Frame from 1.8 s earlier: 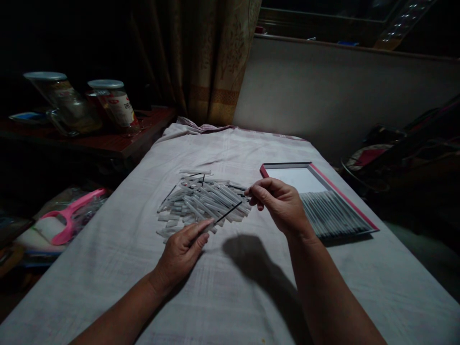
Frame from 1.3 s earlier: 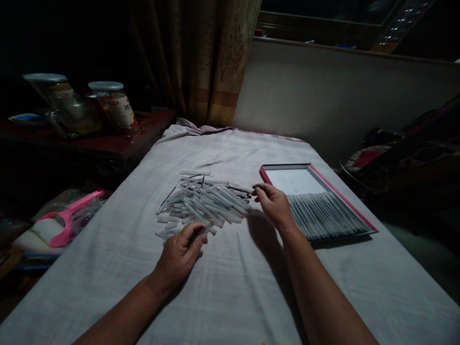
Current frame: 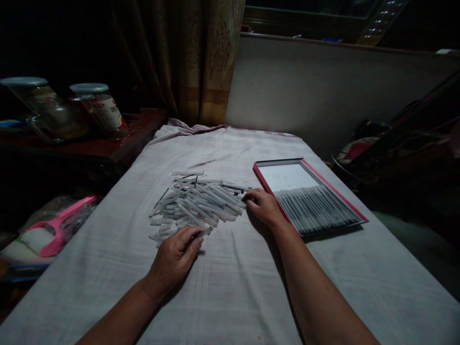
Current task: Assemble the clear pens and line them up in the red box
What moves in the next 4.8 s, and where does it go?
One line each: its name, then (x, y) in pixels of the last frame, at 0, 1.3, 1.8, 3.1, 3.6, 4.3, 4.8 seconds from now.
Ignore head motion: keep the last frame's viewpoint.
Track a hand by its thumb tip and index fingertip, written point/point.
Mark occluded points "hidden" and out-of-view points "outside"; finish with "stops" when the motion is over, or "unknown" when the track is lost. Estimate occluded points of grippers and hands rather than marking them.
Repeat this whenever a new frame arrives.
clear pen barrel: (203, 233) (209, 236) (209, 239) (214, 240) stops
small black end plug: (245, 196) (219, 231) (218, 235) (221, 238) stops
left hand: (199, 238)/(204, 231) (205, 243)/(212, 234) (206, 246)/(213, 237) stops
right hand: (248, 200)/(243, 199) (224, 233)/(215, 231) (222, 238)/(213, 237) (223, 241)/(220, 241) (224, 238)/(222, 242) (223, 240)/(222, 246) (222, 237)/(223, 248)

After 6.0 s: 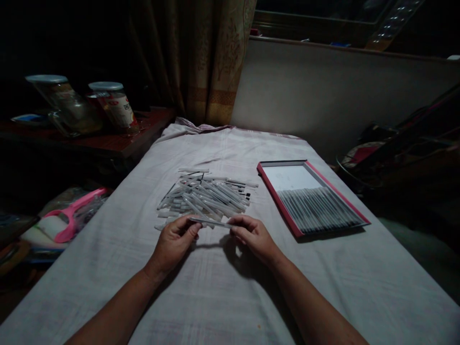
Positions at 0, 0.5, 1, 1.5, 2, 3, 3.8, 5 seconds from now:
clear pen barrel: (213, 223) (214, 228) (225, 222) (224, 224) (223, 228) (216, 239) (262, 204) (332, 202)
clear pen cap: hidden hidden hidden hidden (168, 212) (202, 235) (253, 197) hidden
left hand: (203, 224)/(203, 221) (208, 233)/(211, 231) (172, 221)/(175, 219) (172, 221)/(175, 218) (174, 218)/(174, 219) (210, 240)/(208, 234) (207, 228)/(202, 218) (203, 227)/(203, 225)
right hand: (231, 230)/(228, 226) (221, 238)/(218, 242) (228, 230)/(224, 233) (229, 233)/(224, 235) (229, 234)/(225, 234) (225, 244)/(218, 244) (273, 213)/(266, 210) (332, 193)/(329, 190)

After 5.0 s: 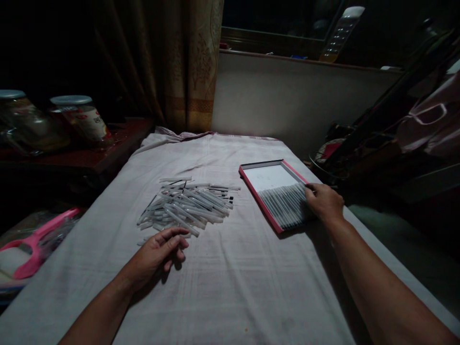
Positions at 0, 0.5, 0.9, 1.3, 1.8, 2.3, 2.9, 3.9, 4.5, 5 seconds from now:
clear pen barrel: hidden hidden (208, 218) (187, 235) (156, 224) (162, 223) (168, 228) (167, 221) (170, 231) (195, 238)
black ink refill: (185, 186) (185, 186) (185, 186) (185, 186) (185, 186) (187, 185) (204, 189) (188, 202) hidden hidden
small black end plug: hidden hidden hidden hidden hidden hidden hidden hidden (233, 200) (211, 231)
left hand: (184, 237)/(187, 235) (181, 235)/(183, 232) (174, 234)/(173, 228) (180, 242)/(184, 235) (161, 225)/(163, 218) (162, 226)/(167, 216) (169, 229)/(175, 221) (163, 228)/(168, 219) (173, 234)/(178, 223) (187, 247)/(196, 235)
right hand: (305, 189)/(303, 186) (231, 207)/(229, 206) (221, 215)/(216, 213) (199, 231)/(193, 232) (196, 186)/(189, 187) (192, 181)/(190, 184) (189, 199)/(193, 199) (205, 202)/(198, 198) (234, 203)/(233, 202) (214, 234)/(209, 231)

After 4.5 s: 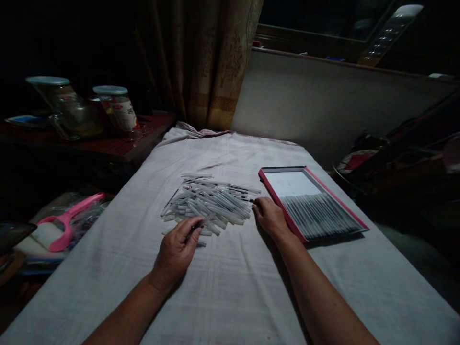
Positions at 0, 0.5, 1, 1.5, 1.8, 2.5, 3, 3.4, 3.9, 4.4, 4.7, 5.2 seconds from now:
clear pen barrel: (196, 226) (221, 236) (222, 237) (222, 237) (223, 237) (222, 239) (225, 240) stops
small black end plug: (254, 202) (236, 231) (235, 234) (237, 232) (236, 233) (234, 236) (236, 238) (236, 238) (235, 238) stops
left hand: (199, 229)/(204, 220) (212, 244)/(221, 234) (213, 245)/(223, 234) (213, 245)/(224, 234) (213, 245)/(224, 235) (214, 247)/(223, 236) (215, 248)/(224, 238) stops
right hand: (255, 206)/(253, 204) (238, 235)/(233, 231) (239, 238)/(233, 235) (240, 236)/(233, 234) (239, 237)/(232, 235) (239, 239)/(232, 236) (238, 240)/(233, 239) (238, 242)/(234, 240) (240, 240)/(235, 242) (239, 242)/(234, 241) (239, 242)/(236, 245) (237, 242)/(238, 252)

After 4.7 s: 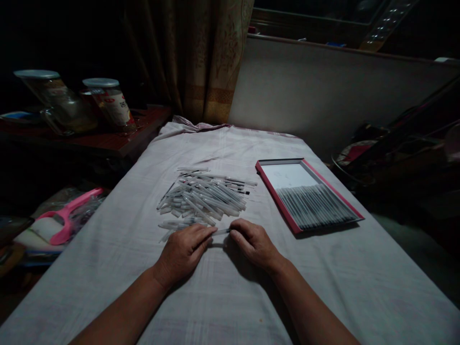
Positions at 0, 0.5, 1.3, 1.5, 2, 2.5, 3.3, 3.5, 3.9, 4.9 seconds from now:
clear pen barrel: (219, 232) (220, 233) (220, 234) (230, 225) (229, 220) (224, 225) (220, 232) (220, 233) (225, 232) (339, 201)
clear pen cap: hidden hidden hidden hidden (188, 221) (197, 224) (205, 231) (206, 233) (213, 232) hidden
left hand: (210, 239)/(218, 231) (210, 240)/(219, 231) (209, 237)/(211, 235) (186, 220)/(187, 219) (190, 224)/(191, 219) (196, 225)/(196, 220) (207, 235)/(207, 232) (206, 235)/(206, 232) (210, 235)/(212, 231) (206, 226)/(207, 219)
right hand: (232, 232)/(230, 235) (230, 232)/(232, 242) (233, 236)/(227, 238) (243, 227)/(239, 231) (243, 224)/(239, 226) (239, 228)/(233, 227) (234, 234)/(227, 234) (232, 235)/(225, 236) (238, 235)/(231, 238) (344, 202)/(341, 198)

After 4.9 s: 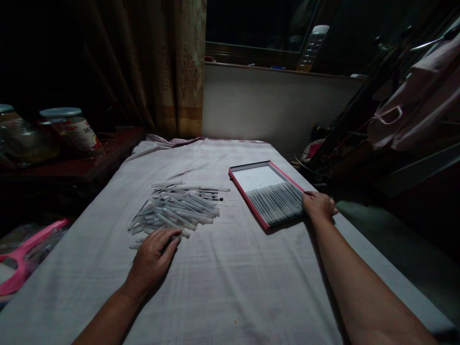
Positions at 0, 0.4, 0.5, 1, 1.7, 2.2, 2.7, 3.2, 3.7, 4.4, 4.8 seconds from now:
clear pen barrel: (216, 189) (216, 189) (216, 189) (216, 189) (214, 190) (216, 190) (217, 205) (217, 223) (223, 235) (198, 249) (199, 247)
black ink refill: (140, 211) (140, 211) (140, 211) (140, 211) (142, 209) (142, 208) (127, 207) (170, 225) (161, 225) (174, 234) (176, 236)
left hand: (178, 240)/(181, 233) (172, 240)/(176, 230) (167, 240)/(167, 223) (134, 214)/(138, 211) (141, 211)/(140, 212) (139, 211)/(139, 213) (125, 211)/(126, 211) (170, 227)/(171, 223) (175, 230)/(172, 229) (184, 235)/(180, 232) (187, 239)/(184, 235)
right hand: (305, 195)/(303, 193) (300, 192)/(297, 190) (289, 189)/(285, 187) (219, 212)/(213, 209) (225, 193)/(223, 188) (224, 193)/(225, 193) (229, 209)/(226, 207) (233, 217)/(236, 218) (228, 219)/(225, 219) (198, 252)/(193, 251) (198, 252)/(192, 249)

